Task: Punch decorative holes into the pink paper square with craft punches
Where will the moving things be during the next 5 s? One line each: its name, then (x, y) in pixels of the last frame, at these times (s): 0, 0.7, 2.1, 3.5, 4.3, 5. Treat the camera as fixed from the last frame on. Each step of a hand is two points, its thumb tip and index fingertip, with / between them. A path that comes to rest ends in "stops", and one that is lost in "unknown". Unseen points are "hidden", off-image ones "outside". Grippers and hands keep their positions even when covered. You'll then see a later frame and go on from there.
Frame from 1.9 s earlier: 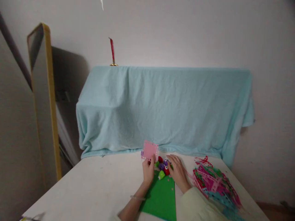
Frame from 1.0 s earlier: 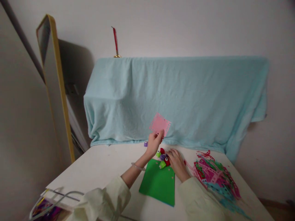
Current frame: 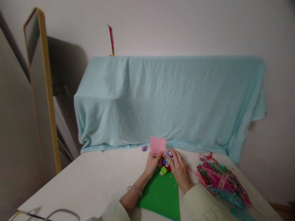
pink paper square: (158, 147) (158, 149) (161, 149) (162, 151) stops
right hand: (171, 159)/(169, 149) (171, 158)/(171, 150) (169, 157)/(167, 153) (167, 158)/(165, 154) (167, 158)/(166, 153) (166, 160)/(165, 156)

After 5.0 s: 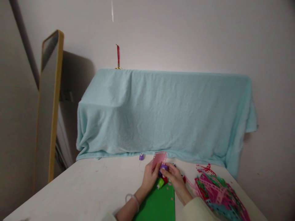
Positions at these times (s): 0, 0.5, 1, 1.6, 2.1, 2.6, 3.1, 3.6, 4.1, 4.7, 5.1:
purple craft punch: (164, 167) (165, 168) (166, 165) (168, 166) (166, 166) (166, 168) (166, 168) (166, 168) (168, 166) (171, 166) (172, 166)
left hand: (160, 163)/(161, 168) (162, 164)/(163, 169) (159, 162)/(158, 171) (159, 162)/(157, 172) (160, 163)/(159, 173) (162, 164)/(161, 174) (161, 164)/(162, 171) (163, 165)/(163, 172) (160, 163)/(159, 172) (160, 162)/(159, 173) (158, 162)/(157, 174)
right hand: (163, 170)/(162, 165) (163, 169)/(162, 166) (165, 167)/(165, 163) (172, 162)/(167, 165) (168, 165)/(165, 165) (163, 171)/(164, 165) (163, 171)/(163, 166) (164, 171)/(164, 168) (169, 165)/(166, 163) (175, 161)/(168, 167) (175, 161)/(170, 169)

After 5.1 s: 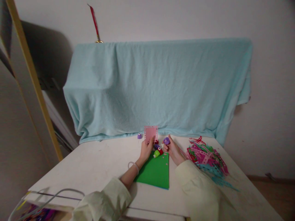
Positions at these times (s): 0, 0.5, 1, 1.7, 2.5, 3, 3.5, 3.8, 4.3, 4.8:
pink paper square: (151, 134) (149, 134) (146, 135) (153, 142) (146, 140) stops
purple craft punch: (166, 141) (168, 140) (163, 144) (167, 142) (164, 143) (174, 135) (181, 139) (181, 143) (174, 139) (166, 144)
left hand: (154, 138)/(153, 147) (153, 139)/(152, 147) (150, 139)/(151, 148) (163, 146)/(163, 143) (161, 144)/(161, 143) (157, 141)/(158, 143) (155, 140)/(157, 143) (155, 140)/(157, 144) (160, 144)/(160, 144) (162, 147)/(164, 143)
right hand: (169, 136)/(164, 143) (170, 134)/(164, 142) (162, 140)/(162, 147) (167, 138)/(167, 147) (165, 138)/(162, 146) (178, 131)/(172, 136) (180, 136)/(183, 140) (180, 138)/(183, 143) (174, 134)/(170, 141) (165, 138)/(167, 148)

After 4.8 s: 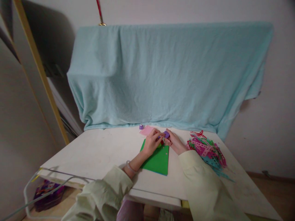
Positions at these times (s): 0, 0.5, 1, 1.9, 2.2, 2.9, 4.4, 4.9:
purple craft punch: (167, 134) (166, 134) (165, 134) (174, 130) (173, 131) (173, 131) (180, 123) (187, 123)
left hand: (163, 137)/(165, 134) (163, 137)/(164, 135) (163, 136)/(163, 135) (168, 141)/(169, 141) (167, 140)/(168, 140) (166, 137)/(167, 138) (163, 136)/(166, 136) (161, 135)/(164, 136)
right hand: (167, 129)/(168, 138) (167, 128)/(167, 139) (167, 128)/(166, 139) (176, 125)/(170, 130) (175, 125)/(169, 131) (175, 125)/(171, 132) (181, 126)/(179, 123) (187, 127)/(186, 126)

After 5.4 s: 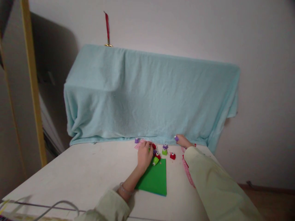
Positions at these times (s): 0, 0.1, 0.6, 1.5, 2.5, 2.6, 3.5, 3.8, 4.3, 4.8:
pink paper square: (142, 144) (142, 144) (145, 145) (141, 145) (158, 145) (159, 147) (161, 147) (161, 148) (160, 148) (159, 141)
purple craft punch: (176, 138) (177, 138) (177, 138) (171, 150) (176, 145) (176, 148) (177, 149) (176, 149) stops
left hand: (152, 146)/(154, 146) (149, 145)/(150, 144) (149, 145)/(146, 144) (148, 148)/(149, 146) (153, 143)/(152, 137) (155, 144)/(154, 138) (164, 154)/(160, 141) (161, 152)/(161, 145) (163, 153)/(163, 148) (152, 149)/(157, 140)
right hand: (178, 142)/(176, 140) (179, 142)/(176, 139) (178, 142)/(176, 139) (172, 158)/(171, 149) (169, 145)/(171, 143) (171, 146)/(171, 146) (169, 149)/(173, 148) (168, 149)/(172, 149) (168, 150)/(171, 149) (175, 144)/(173, 149)

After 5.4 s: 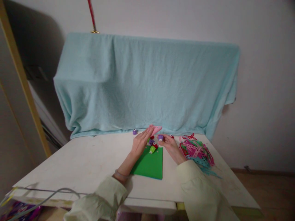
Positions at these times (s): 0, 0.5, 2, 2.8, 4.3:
pink paper square: (156, 130) (157, 133) (160, 136) (160, 136) (152, 128)
purple craft punch: (161, 138) (161, 138) (170, 139) (169, 140) (165, 138)
left hand: (147, 139)/(153, 128) (149, 140)/(156, 130) (159, 140)/(158, 138) (158, 139)/(155, 138) (154, 136)/(155, 137)
right hand: (159, 142)/(160, 135) (160, 141)/(159, 137) (165, 135)/(167, 142) (162, 138)/(162, 140) (161, 139)/(161, 137)

